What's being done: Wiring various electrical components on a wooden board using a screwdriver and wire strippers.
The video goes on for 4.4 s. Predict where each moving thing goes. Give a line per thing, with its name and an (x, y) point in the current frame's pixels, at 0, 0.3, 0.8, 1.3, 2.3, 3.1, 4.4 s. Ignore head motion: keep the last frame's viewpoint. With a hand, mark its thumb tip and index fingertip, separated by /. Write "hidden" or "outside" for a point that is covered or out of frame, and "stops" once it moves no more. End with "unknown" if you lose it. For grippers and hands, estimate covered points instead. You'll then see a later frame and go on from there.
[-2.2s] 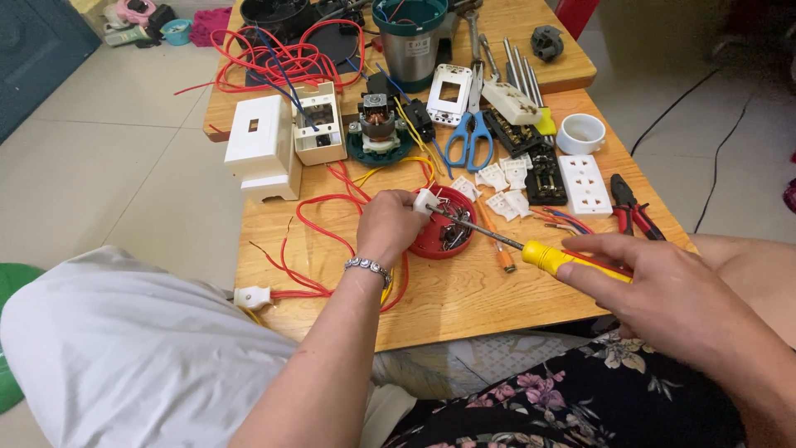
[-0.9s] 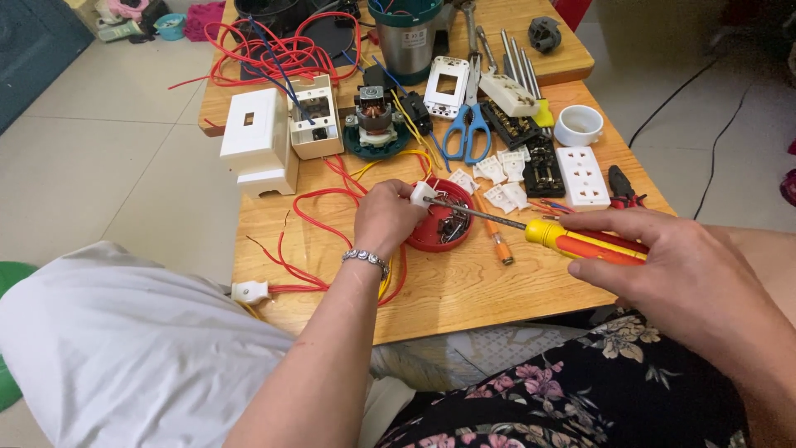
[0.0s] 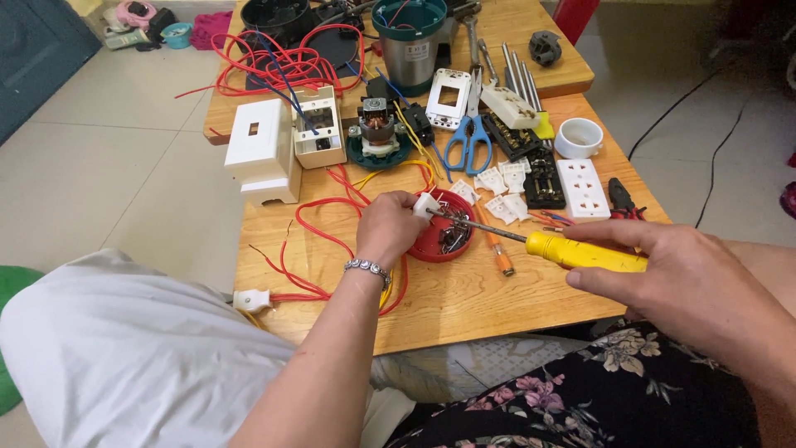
white plug cover half: (425, 207) (426, 207) (424, 204) (423, 205) (421, 203) (428, 198) (388, 197)
white plug base half: (423, 209) (423, 209) (422, 207) (421, 208) (419, 206) (427, 200) (388, 201)
red cord with plug prongs: (310, 225) (310, 225) (310, 225) (310, 225) (309, 226) (284, 225) (289, 240)
left hand: (422, 223)/(418, 209) (422, 225)/(418, 215) (423, 226)/(418, 216) (424, 224)/(421, 220) (421, 222)/(421, 216) (409, 210)/(425, 188) (396, 211)/(377, 181)

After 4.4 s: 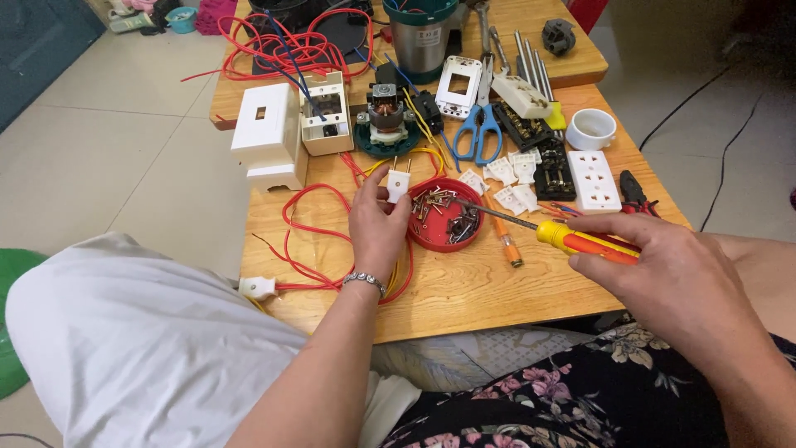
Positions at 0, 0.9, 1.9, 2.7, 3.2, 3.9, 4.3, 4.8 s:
yellow and red screwdriver: (555, 234) (556, 232) (539, 226) (540, 234) (534, 243) (538, 254) (542, 249) (535, 232)
right hand: (582, 266)/(588, 237) (579, 263)/(590, 231) (564, 258)/(569, 229) (565, 263)/(569, 233) (562, 272)/(564, 243) (570, 279)/(567, 255) (577, 277)/(573, 250) (563, 259)/(566, 233)

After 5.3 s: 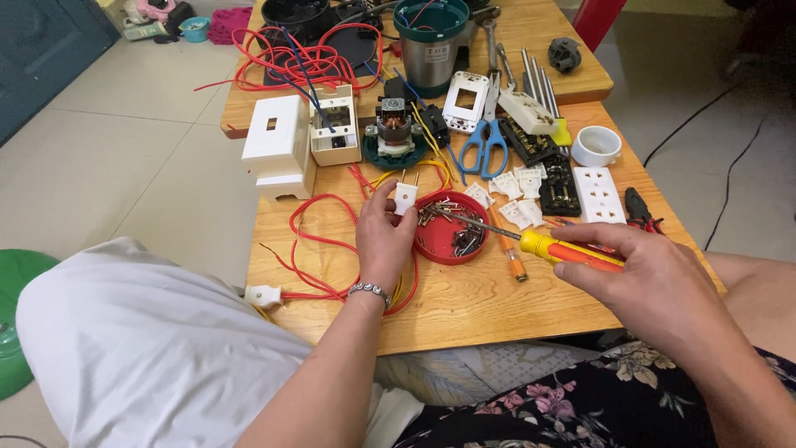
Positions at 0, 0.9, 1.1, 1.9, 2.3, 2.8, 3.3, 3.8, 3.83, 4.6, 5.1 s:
yellow and red screwdriver: (539, 245) (540, 246) (543, 254) (553, 256) (571, 264) (545, 249) (550, 257) (570, 249) (571, 248) (569, 251) (546, 248)
right hand: (567, 273)/(567, 246) (566, 273)/(572, 251) (573, 282)/(571, 258) (584, 280)/(580, 254) (608, 288)/(603, 264) (577, 273)/(572, 249) (584, 282)/(581, 258) (600, 276)/(602, 253) (600, 275)/(604, 253) (600, 277)/(602, 255) (573, 273)/(578, 250)

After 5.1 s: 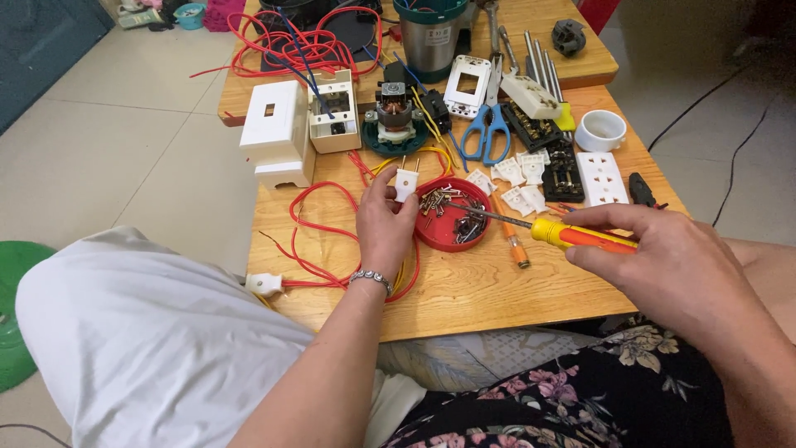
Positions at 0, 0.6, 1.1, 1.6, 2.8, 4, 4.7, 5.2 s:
yellow and red screwdriver: (549, 231) (543, 224) (553, 221) (543, 200) (516, 197) stops
white plug cover half: (405, 184) (407, 183) (402, 183) (400, 178) (429, 193) (443, 217) (408, 180) (436, 200)
white plug base half: (405, 188) (407, 187) (402, 187) (400, 182) (429, 197) (443, 220) (457, 219) (440, 226)
red cord with plug prongs: (305, 223) (305, 222) (303, 223) (302, 224) (329, 218) stops
left hand: (413, 200)/(396, 170) (414, 200)/(396, 171) (411, 200)/(393, 172) (410, 195)/(390, 167) (432, 212)/(417, 182) (456, 236)/(443, 199) (412, 188)/(411, 180) (429, 202)/(435, 205)
right hand: (575, 256)/(581, 234) (571, 254)/(569, 227) (584, 248)/(575, 226) (556, 218)/(561, 200) (458, 249)/(460, 243) (455, 192)/(451, 197) (468, 195)/(462, 197) (444, 202)/(440, 200)

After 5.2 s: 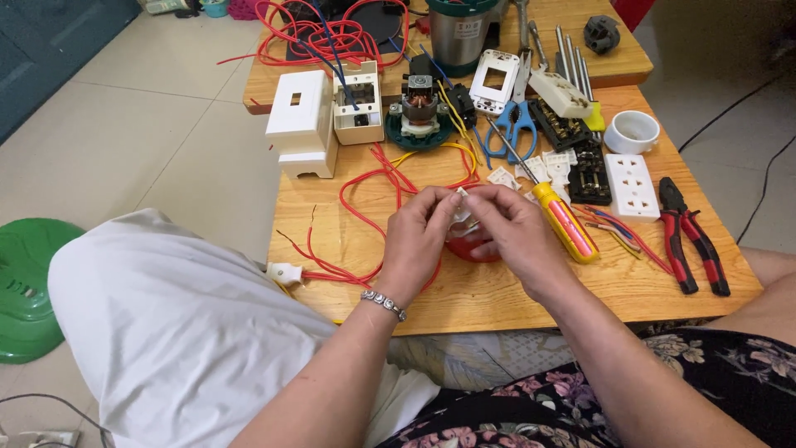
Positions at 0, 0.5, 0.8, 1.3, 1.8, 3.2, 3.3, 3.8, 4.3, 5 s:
white plug cover half: (461, 195) (475, 200) (590, 167) hidden hidden hidden hidden hidden hidden hidden
white plug base half: (464, 223) (466, 224) (454, 208) (449, 204) (423, 198) (427, 215) (427, 215) (429, 203) (426, 202) (432, 212)
small orange tester screwdriver: (533, 234) (533, 234) (533, 234) (533, 234) (531, 220) (449, 236) (450, 236) hidden hidden hidden
left hand: (454, 197)/(460, 200) (477, 235)/(464, 200) (467, 221)/(458, 191) (451, 223)/(444, 187) (435, 202)/(428, 196) (430, 196)/(427, 202) (431, 195)/(427, 202) (428, 191)/(428, 198) stops
right hand: (470, 198)/(465, 196) (487, 193)/(489, 193) (600, 172)/(600, 174) (557, 204)/(556, 192) (535, 244)/(539, 218) (463, 254)/(454, 242) (465, 253)/(456, 241) (463, 247)/(434, 207) (459, 252)/(431, 212) (477, 235)/(456, 191)

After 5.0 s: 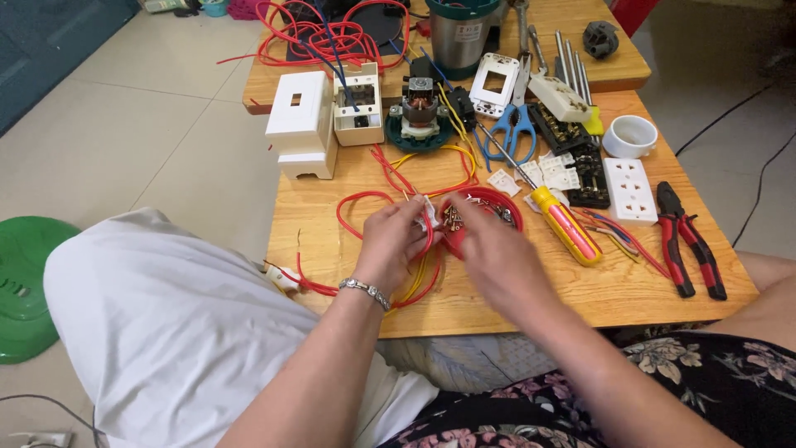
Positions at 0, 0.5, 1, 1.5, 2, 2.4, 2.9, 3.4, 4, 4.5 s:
white plug base half: (429, 217) (437, 218) (432, 217) (442, 213) (525, 194) (526, 206) hidden hidden hidden hidden
small orange tester screwdriver: hidden hidden hidden (470, 196) (548, 180) (555, 184) (498, 200) (486, 210) (480, 221) (472, 227)
left hand: (423, 194)/(421, 204) (439, 200)/(435, 189) (435, 202)/(425, 189) (435, 202)/(438, 187) (445, 208)/(445, 190) (447, 213)/(445, 197) (439, 203)/(436, 197) (438, 199)/(435, 190) (431, 197)/(435, 198) (433, 200)/(437, 204)
right hand: (475, 239)/(453, 195) (506, 233)/(479, 212) (489, 225)/(470, 208) (449, 211)/(460, 213) (536, 197)/(541, 191) (547, 196)/(546, 177) (502, 221)/(501, 200) (497, 228)/(492, 214) (490, 239)/(484, 224) (486, 240)/(476, 232)

